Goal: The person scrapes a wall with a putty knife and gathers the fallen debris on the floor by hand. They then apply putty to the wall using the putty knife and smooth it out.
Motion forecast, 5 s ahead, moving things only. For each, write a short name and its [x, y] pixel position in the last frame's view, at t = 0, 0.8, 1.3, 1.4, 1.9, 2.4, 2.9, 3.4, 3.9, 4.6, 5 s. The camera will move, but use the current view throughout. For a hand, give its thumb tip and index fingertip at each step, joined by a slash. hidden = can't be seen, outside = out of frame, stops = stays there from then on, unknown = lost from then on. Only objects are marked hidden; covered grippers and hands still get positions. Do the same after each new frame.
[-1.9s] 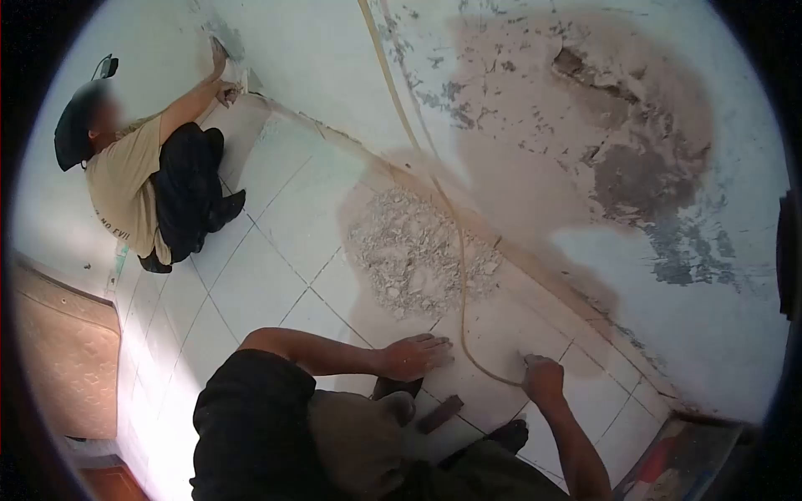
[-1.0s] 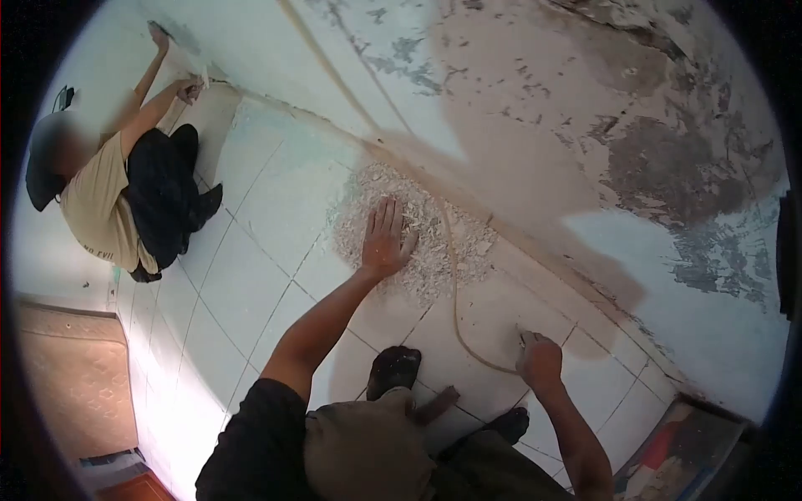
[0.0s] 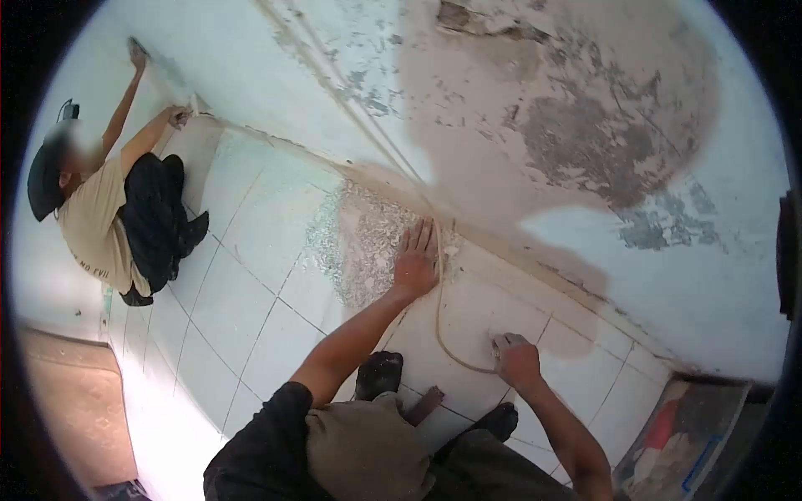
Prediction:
putty knife: [496, 344] [500, 345] [499, 343] [497, 346] [486, 323] [481, 330] [488, 336] [491, 338] [491, 337] [503, 335] [507, 337]
pile of plaster debris: [373, 245] [375, 246] [375, 245] [375, 245] [375, 245] [370, 241] [382, 245] stops
left hand: [443, 255]/[434, 224] [344, 244]/[318, 225] [292, 249]/[269, 238] [286, 277]/[261, 286] [285, 206]/[261, 200] [326, 187]/[318, 172] [354, 207]/[331, 189] [397, 216]/[365, 195] [413, 226]/[379, 204] [421, 228]/[395, 198] [393, 236]/[365, 213]
right hand: [496, 351]/[495, 339] [499, 356]/[500, 339] [499, 353]/[499, 338] [498, 354]/[498, 338] [484, 333]/[484, 312] [481, 343]/[482, 321] [486, 349]/[489, 331] [493, 348]/[495, 336] [493, 349]/[497, 334] [503, 348]/[507, 331] [502, 351]/[510, 336]

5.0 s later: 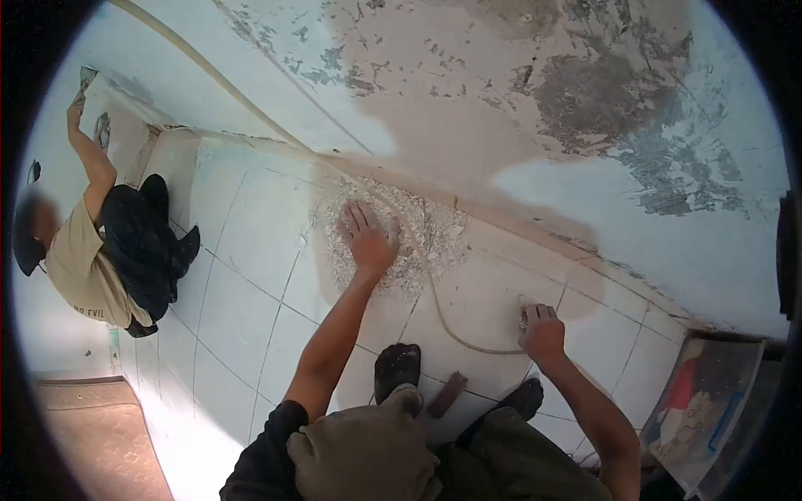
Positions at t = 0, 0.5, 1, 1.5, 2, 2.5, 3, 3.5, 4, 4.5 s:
putty knife: [524, 313] [525, 311] [525, 310] [526, 308] [526, 309] [528, 309] [531, 306] [535, 304] [629, 186] [703, 224]
left hand: [392, 222]/[359, 202] [399, 248]/[365, 223] unknown
right hand: [520, 328]/[527, 312] [524, 328]/[529, 309] [527, 324]/[531, 309] [525, 320]/[530, 307] [524, 319]/[530, 304] [529, 323]/[530, 306] [531, 319]/[532, 302] [535, 308]/[540, 302] [643, 208]/[639, 178] [662, 245]/[677, 197]

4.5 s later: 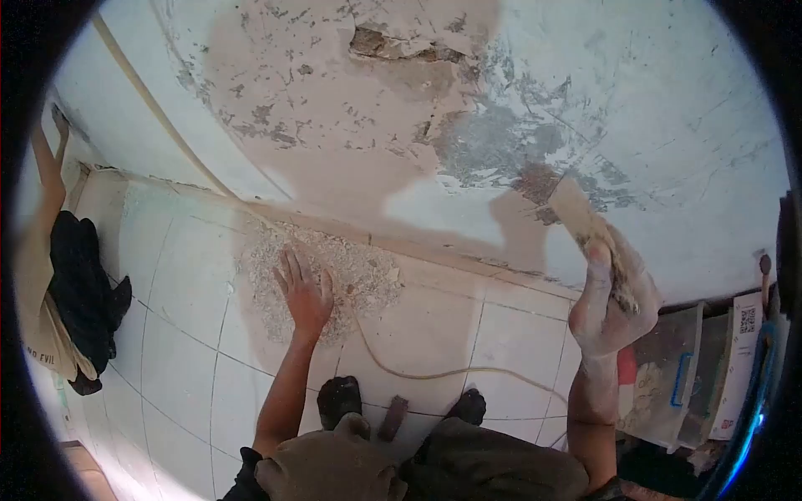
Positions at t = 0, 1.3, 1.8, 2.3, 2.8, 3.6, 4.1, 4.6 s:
putty knife: [586, 225] [575, 231] [540, 237] [607, 244] [453, 323] [449, 336] [437, 338] [437, 339]
left hand: [323, 275]/[296, 249] [335, 276]/[308, 251] [324, 286]/[300, 265] [323, 307]/[303, 282] [314, 310]/[297, 290] [279, 248]/[272, 238] stops
right hand: [552, 249]/[558, 210] [575, 242]/[581, 223] [547, 254]/[546, 238] [581, 263]/[587, 240] [450, 326]/[447, 317] [443, 337]/[443, 331] [432, 340]/[432, 334] [432, 341]/[432, 336]

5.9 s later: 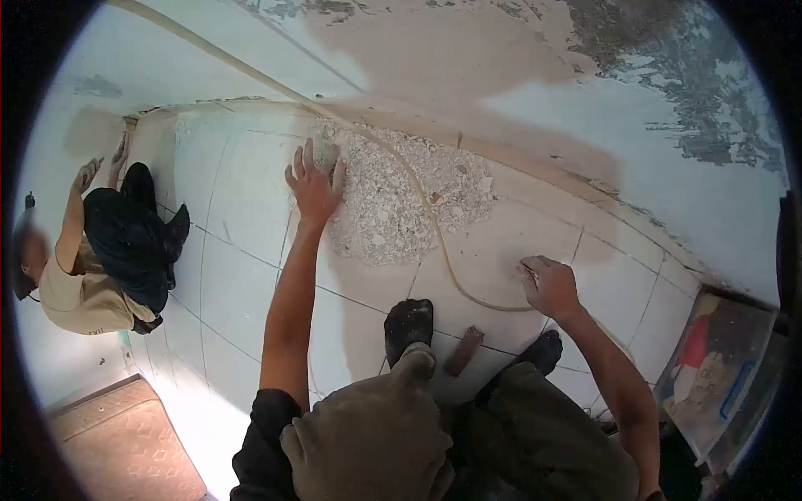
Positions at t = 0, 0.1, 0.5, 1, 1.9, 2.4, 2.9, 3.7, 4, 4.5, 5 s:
left hand: [341, 167]/[335, 147] [339, 173]/[333, 154] [348, 147]/[341, 130] [353, 181]/[336, 165] [354, 173]/[337, 156] [359, 184]/[342, 163] [363, 187]/[346, 166] [405, 226]/[394, 197] [402, 178]/[389, 158] [373, 160]/[382, 138] [385, 151]/[378, 136]

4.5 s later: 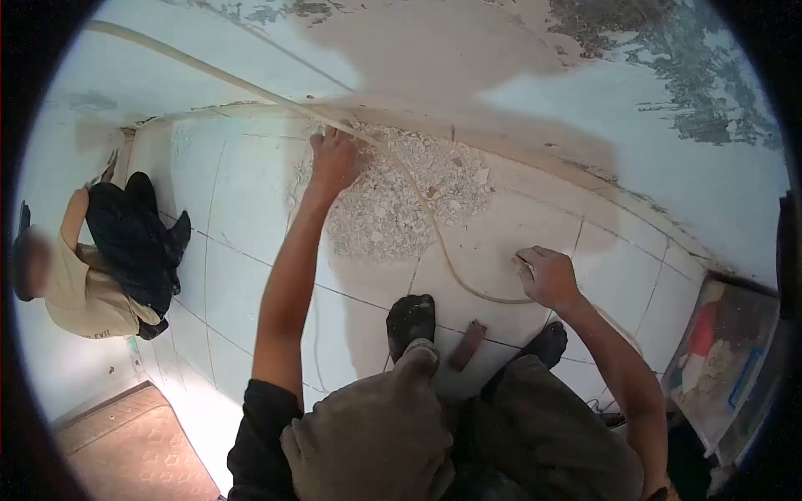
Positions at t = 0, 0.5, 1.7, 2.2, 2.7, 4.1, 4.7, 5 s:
putty knife: [523, 262] [523, 261] [524, 263] [526, 264] [533, 265] [538, 266] [538, 266] [538, 259]
left hand: [368, 157]/[375, 135] [379, 148]/[371, 133] [367, 155]/[368, 137] [375, 162]/[373, 151] [370, 155]/[374, 140] [366, 199]/[366, 189] [388, 202]/[376, 173] [390, 164]/[375, 140]

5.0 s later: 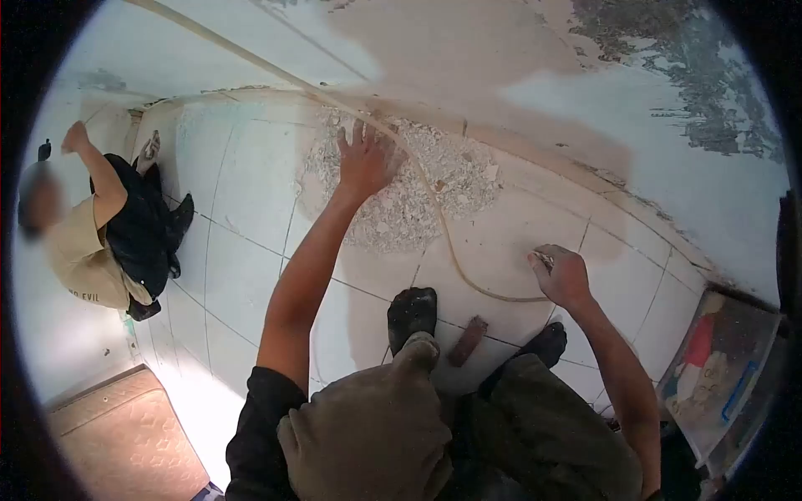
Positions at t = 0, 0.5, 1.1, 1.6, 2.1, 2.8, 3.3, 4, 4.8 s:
putty knife: [543, 258] [538, 257] [530, 262] stops
left hand: [400, 155]/[386, 131] [397, 159]/[385, 131] [390, 198]/[377, 167] [425, 170]/[417, 140] [428, 165]/[424, 136] [430, 167]/[425, 136] [423, 208]/[413, 175] [427, 199]/[411, 169] [456, 186]/[445, 157]

